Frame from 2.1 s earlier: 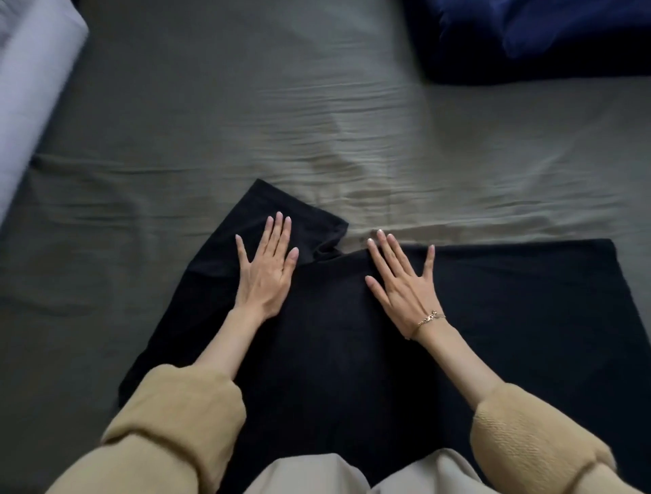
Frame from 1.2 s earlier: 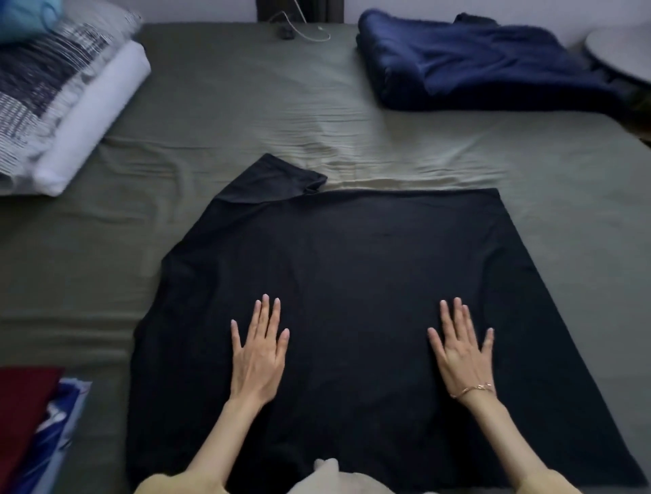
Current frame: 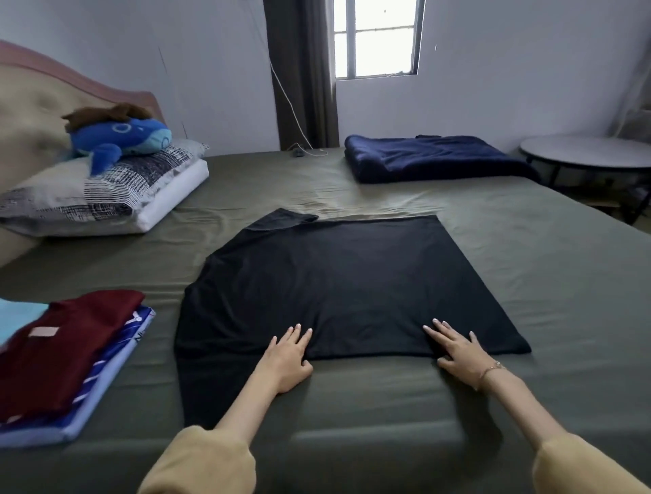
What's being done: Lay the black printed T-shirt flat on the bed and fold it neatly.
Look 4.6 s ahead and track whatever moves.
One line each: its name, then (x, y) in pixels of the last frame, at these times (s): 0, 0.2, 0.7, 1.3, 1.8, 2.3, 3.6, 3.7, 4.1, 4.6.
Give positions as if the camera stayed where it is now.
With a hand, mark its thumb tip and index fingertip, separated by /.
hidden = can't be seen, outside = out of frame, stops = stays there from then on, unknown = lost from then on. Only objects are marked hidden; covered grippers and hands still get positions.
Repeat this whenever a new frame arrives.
black printed T-shirt: (336, 285) (336, 285) (335, 278) (340, 277) (342, 275) (337, 274) (344, 270) stops
left hand: (305, 359)/(309, 323) (291, 360)/(307, 320) (278, 315)/(282, 301) (300, 268)/(295, 273) (325, 277)/(318, 267) (343, 286)/(351, 272) (199, 288)/(200, 295) (197, 294)/(198, 297) (193, 301)/(191, 294) (196, 303)/(193, 296)
right hand: (442, 357)/(425, 319) (472, 366)/(441, 317) (488, 311)/(476, 305) (471, 267)/(477, 275) (448, 262)/(456, 258) (389, 290)/(390, 277) (260, 233)/(252, 228) (263, 238)/(260, 234) (258, 241)/(261, 246) (282, 291)/(269, 280)

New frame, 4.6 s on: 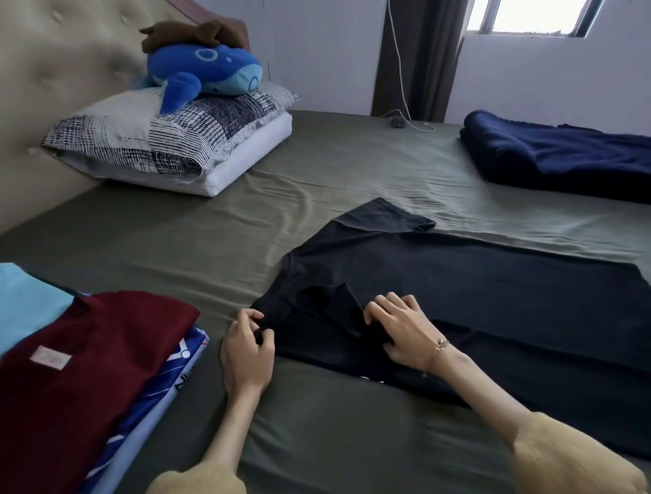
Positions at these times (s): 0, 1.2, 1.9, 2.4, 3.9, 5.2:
black printed T-shirt: (463, 311) (461, 312) (465, 315) (459, 311) (467, 318) (509, 438)
left hand: (264, 331)/(261, 319) (281, 321)/(280, 303) (286, 342)/(314, 315) (290, 339)/(308, 308) (365, 371)/(383, 317) outside/(363, 449)
right hand: (390, 346)/(373, 325) (361, 346)/(371, 319) (443, 346)/(427, 317) (356, 287)/(362, 298) (597, 430)/(567, 364) outside

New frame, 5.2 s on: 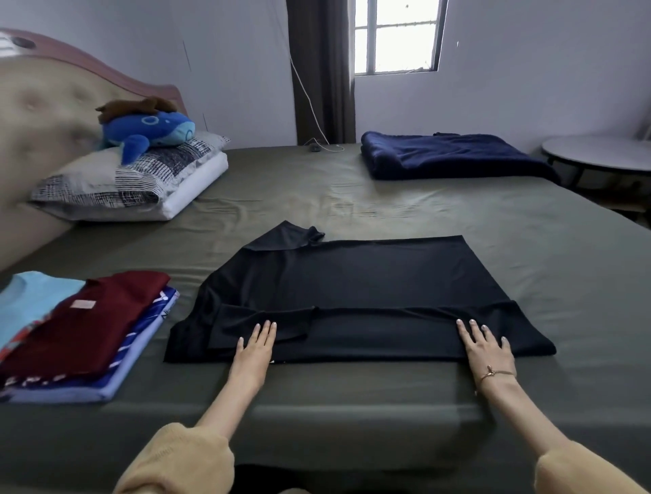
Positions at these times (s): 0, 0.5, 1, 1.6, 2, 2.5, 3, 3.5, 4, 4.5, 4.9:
black printed T-shirt: (351, 300) (358, 319) (358, 322) (360, 323) (355, 320) (354, 320) (356, 337) (350, 339) (354, 337) (358, 339) (364, 336)
left hand: (258, 355)/(270, 315) (249, 386)/(269, 339) (259, 357)/(271, 347) (322, 281)/(327, 269) (308, 263)/(320, 239) (301, 276)/(302, 267) (290, 305)/(297, 305) (295, 327)/(296, 326) (369, 332)/(362, 309) (316, 313)/(326, 300) (233, 326)/(247, 324)
right hand: (476, 382)/(463, 314) (495, 417)/(482, 339) (490, 372)/(481, 340) (442, 283)/(434, 267) (442, 259)/(424, 238) (468, 276)/(460, 272) (502, 309)/(488, 307) (513, 323)/(501, 315) (450, 320)/(451, 300) (388, 308)/(386, 298) (304, 284)/(321, 290)

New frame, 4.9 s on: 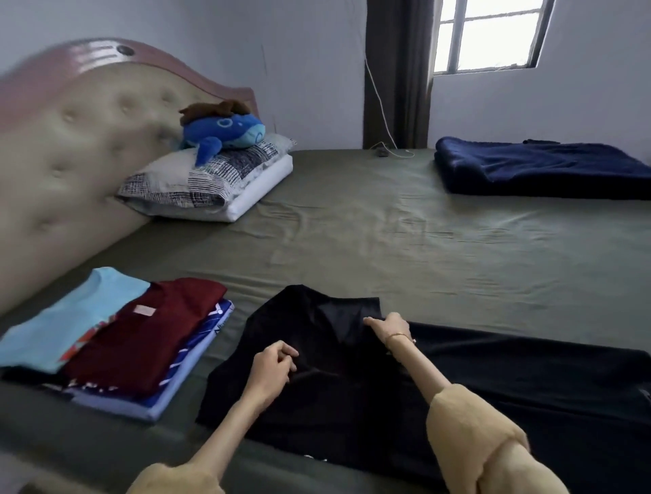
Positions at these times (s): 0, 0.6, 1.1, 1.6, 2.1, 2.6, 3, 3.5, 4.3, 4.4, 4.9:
black printed T-shirt: (432, 392) (400, 395) (396, 397) (389, 399) (394, 399) (393, 399) (395, 400) (410, 396) (425, 400) (422, 400) (418, 399)
left hand: (282, 357)/(297, 357) (250, 341)/(282, 358) (270, 346)/(271, 344) (264, 365)/(256, 352) (284, 377)/(291, 349) (272, 341)/(277, 348) (277, 348)/(275, 342) (350, 339)/(353, 320) (392, 348)/(393, 328) (400, 352)/(397, 326) (460, 384)/(472, 349)
right hand: (364, 317)/(382, 324) (302, 339)/(303, 305) (316, 392)/(311, 357) (324, 349)/(333, 343) (338, 344)/(355, 329) (353, 343)/(361, 333) (364, 340)/(369, 329) (426, 353)/(445, 324) (526, 404)/(498, 391) (555, 432)/(523, 394) (621, 413)/(597, 398)

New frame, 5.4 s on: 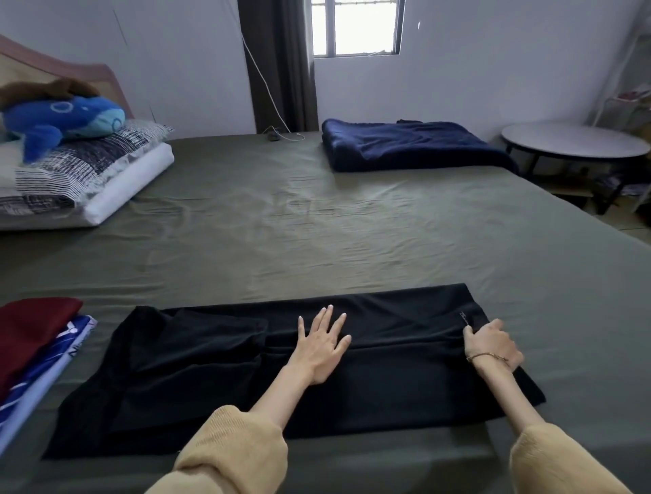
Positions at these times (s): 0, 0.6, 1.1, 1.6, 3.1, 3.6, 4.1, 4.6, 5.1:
black printed T-shirt: (305, 365) (241, 372) (213, 366) (201, 373) (292, 364) (278, 375) (254, 370) (254, 369) (253, 363)
left hand: (347, 333)/(343, 308) (184, 356)/(197, 347) (103, 350)/(124, 357) (101, 365)/(86, 359) (275, 366)/(276, 334) (235, 355)/(244, 351) (194, 347)/(215, 359) (209, 357)/(205, 365) (220, 331)/(225, 331)
right hand: (472, 326)/(496, 334) (251, 326)/(268, 304) (114, 346)/(134, 341) (237, 331)/(244, 320) (374, 326)/(385, 329) (307, 309)/(320, 304) (213, 360)/(228, 345) (289, 331)/(309, 320) (269, 312)/(272, 316)

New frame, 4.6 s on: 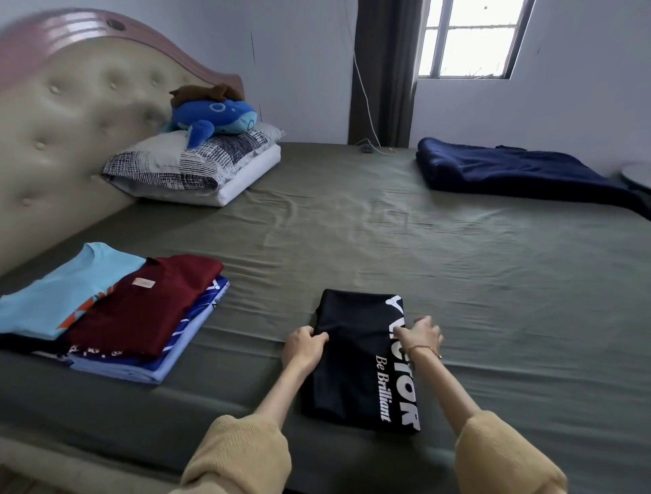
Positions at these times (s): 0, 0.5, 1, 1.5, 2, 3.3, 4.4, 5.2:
black printed T-shirt: (361, 356) (364, 350) (371, 265) (374, 347) (356, 351) (164, 299) (156, 307) (161, 300)
left hand: (324, 335)/(319, 342) (337, 315)/(338, 316) (326, 282)/(334, 271) (334, 336)/(330, 346) (333, 339)/(334, 331) (109, 270)/(105, 264) (107, 314)/(51, 353) (108, 321)/(126, 338)
right hand: (398, 329)/(415, 324) (386, 307)/(390, 311) (410, 289)/(406, 275) (423, 346)/(423, 346) (383, 330)/(368, 338) (194, 273)/(214, 271) (156, 259)/(191, 265) (160, 262)/(189, 288)

